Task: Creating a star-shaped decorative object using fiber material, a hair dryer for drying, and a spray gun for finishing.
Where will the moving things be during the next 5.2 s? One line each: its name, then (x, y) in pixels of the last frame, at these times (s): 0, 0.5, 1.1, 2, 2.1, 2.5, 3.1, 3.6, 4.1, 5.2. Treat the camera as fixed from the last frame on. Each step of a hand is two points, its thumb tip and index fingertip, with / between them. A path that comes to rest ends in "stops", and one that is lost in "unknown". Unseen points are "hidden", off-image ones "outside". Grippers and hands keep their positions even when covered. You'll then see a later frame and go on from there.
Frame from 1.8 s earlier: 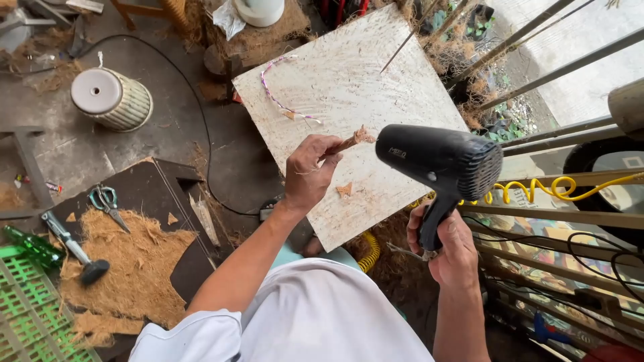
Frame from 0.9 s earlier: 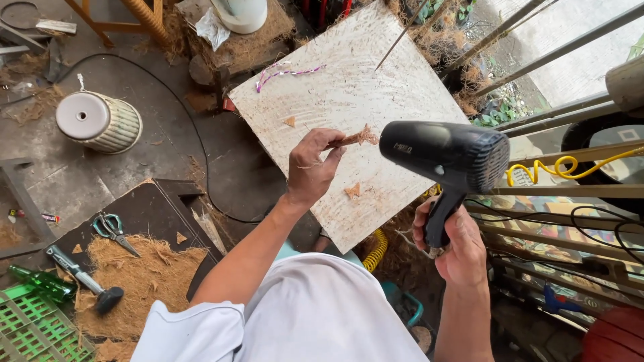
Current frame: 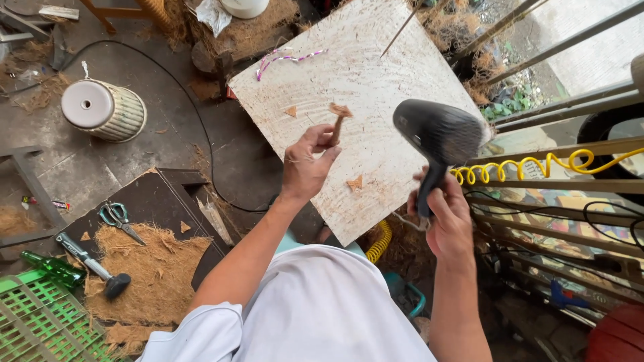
black hair dryer: (439, 139) (375, 144) (372, 146) (368, 150) stops
fiber-wrapped stick (flower stamen): (336, 131) (335, 141) (325, 135) (295, 102) (297, 104) (288, 116) (255, 103) (255, 104) (234, 96) (438, 94)
left hand: (340, 147)/(335, 128) (341, 161)/(328, 138) (336, 150)/(322, 127) (297, 122)/(301, 107) (297, 122)/(306, 109) (279, 133)/(301, 117) (249, 116)/(272, 98) (249, 118)/(261, 104) (215, 118)/(199, 91) (385, 110)/(388, 99)
right hand: (432, 188)/(426, 170) (372, 176)/(383, 163) (333, 112)/(343, 126) (367, 133)/(364, 122) (342, 131)/(342, 109) (286, 127)/(280, 107) (380, 100)/(373, 105) (291, 87)/(283, 94) (224, 102)/(224, 99) (439, 99)/(433, 87)

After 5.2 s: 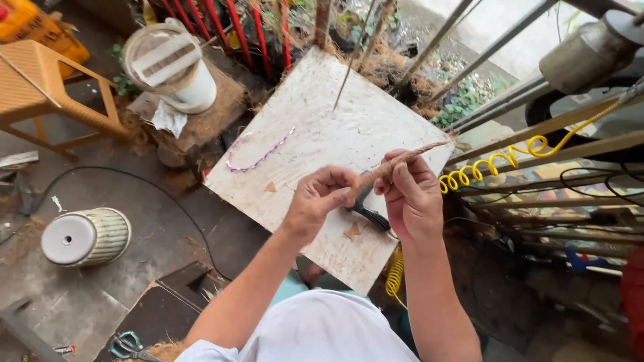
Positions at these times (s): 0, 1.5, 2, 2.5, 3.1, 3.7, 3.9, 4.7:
fiber-wrapped stick (flower stamen): (396, 163) (484, 178) (404, 179) (246, 180) (230, 180) (247, 169) (249, 167) (254, 162)
star-shaped fiber flower: hidden outside (278, 145) (294, 168) (278, 187) stops
left hand: (356, 191)/(356, 180) (324, 43)/(331, 22) (221, 183)/(254, 104) (225, 195)/(239, 182) (220, 194)/(227, 171) (237, 197)/(238, 171) (228, 186)/(233, 164) (234, 187)/(234, 166)
right hand: (399, 165)/(390, 155) (476, 180)/(483, 167) unknown

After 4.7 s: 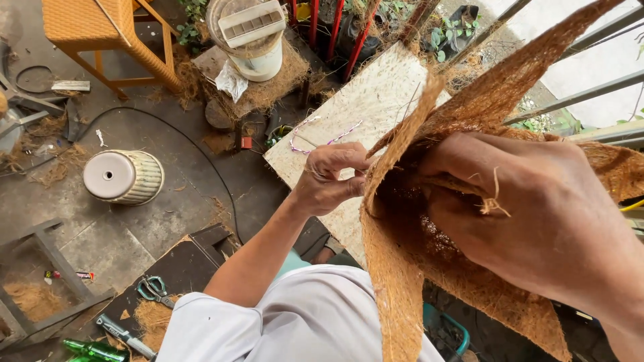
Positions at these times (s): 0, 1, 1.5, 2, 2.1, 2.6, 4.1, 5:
fiber-wrapped stick (flower stamen): (455, 185) (385, 148) (395, 128) (415, 145) (429, 141) (404, 149) hidden (397, 142)
star-shaped fiber flower: (418, 201) (414, 173) (412, 178) (400, 173) (395, 168) (399, 176) (402, 190) (392, 158)
left hand: (366, 186)/(372, 166) (352, 171)/(363, 153) (357, 173)/(368, 164) (354, 171)/(361, 160) (355, 171)/(362, 161) (355, 168)/(362, 159) (358, 175)/(369, 158) (328, 163)/(337, 152)
right hand: (440, 194)/(419, 173) (462, 201)/(443, 173) (390, 144)/(434, 109) (456, 120)/(452, 121) (477, 125)/(487, 111) (434, 144)/(436, 147) (416, 177)/(413, 182) (551, 170)/(531, 139)

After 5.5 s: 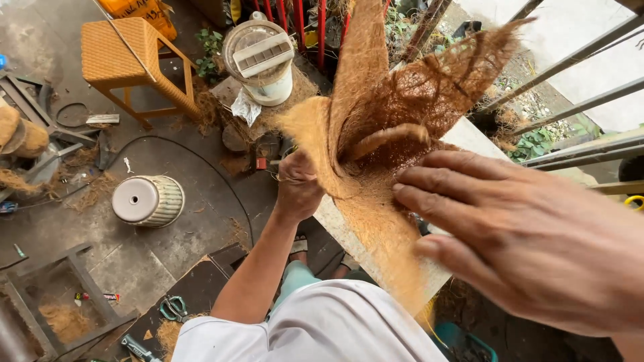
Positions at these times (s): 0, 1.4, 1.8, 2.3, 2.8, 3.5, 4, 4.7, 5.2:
fiber-wrapped stick (flower stamen): (384, 138) (412, 178) (361, 174) (326, 177) (321, 163) (330, 181) (289, 114) (258, 48) (332, 52)
star-shaped fiber flower: (377, 156) (394, 188) (381, 179) (355, 179) (315, 168) (290, 167) (299, 120) (267, 65) (334, 67)
left hand: (315, 180)/(298, 189) (336, 188)/(336, 166) (329, 187)/(329, 165) (303, 188)/(308, 164) (276, 186)/(266, 163) (267, 186)/(259, 166) (260, 166)/(257, 150) (241, 133)/(256, 133) (292, 125)/(301, 125)
right hand: (421, 258)/(393, 187) (409, 259)/(432, 246) (415, 171)/(385, 155) (377, 176)/(372, 172) (316, 328)/(292, 204) (207, 274)/(256, 209) unknown

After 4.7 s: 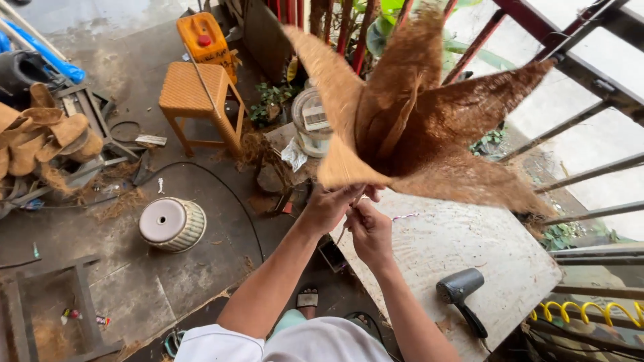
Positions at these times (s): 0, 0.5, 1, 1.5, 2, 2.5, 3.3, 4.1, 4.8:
fiber-wrapped stick (flower stamen): (399, 123) (451, 135) (467, 171) (497, 185) (501, 191) (483, 213) (477, 211) (484, 240) (477, 239)
star-shaped fiber flower: (402, 136) (450, 146) (461, 181) (477, 204) (483, 209) (488, 241) (479, 219) (482, 242) (474, 253)
left hand: (365, 183)/(374, 186) (402, 184)/(407, 186) (403, 204)/(403, 205) (422, 219)/(428, 219) (428, 220)/(435, 222) (425, 234)/(432, 233) (418, 223)/(424, 212) (427, 242)/(436, 217) (422, 229)/(429, 210)
right hand: (348, 209)/(346, 212) (378, 217)/(372, 215) (622, 172)/(633, 109) (532, 176)/(546, 169) (542, 176)/(553, 174) (541, 205)/(523, 200) outside (463, 248)/(451, 223) (460, 243)/(451, 226)

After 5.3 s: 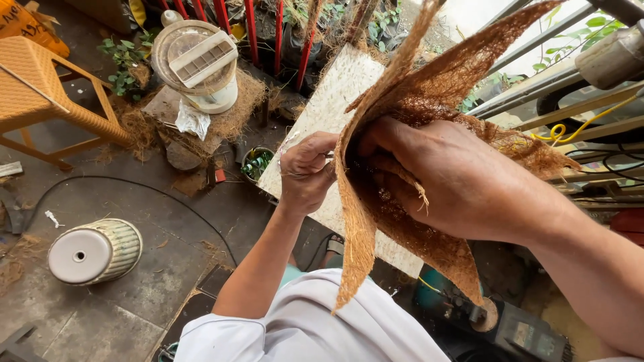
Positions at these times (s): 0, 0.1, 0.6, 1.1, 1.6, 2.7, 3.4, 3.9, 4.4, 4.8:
fiber-wrapped stick (flower stamen): (396, 171) (395, 161) (347, 137) (327, 122) (288, 71) hidden hidden (317, 137) (319, 155) (337, 176)
star-shaped fiber flower: (397, 166) (385, 156) (350, 117) (334, 121) (298, 70) (290, 12) (306, 8) (335, 127) (332, 154) (352, 174)
left hand: (343, 164)/(343, 138) (341, 156)/(338, 136) (322, 153)/(307, 126) (298, 159)/(282, 131) (288, 140)/(267, 130) (294, 113)/(262, 108) (297, 100)/(274, 106) (288, 162)/(268, 153) (293, 177)/(269, 175) (292, 186)/(259, 187)
right hand: (392, 178)/(365, 159) (400, 174)/(367, 134) (374, 143)/(351, 120) (354, 100)/(348, 102) (558, 28)/(550, 13) unknown

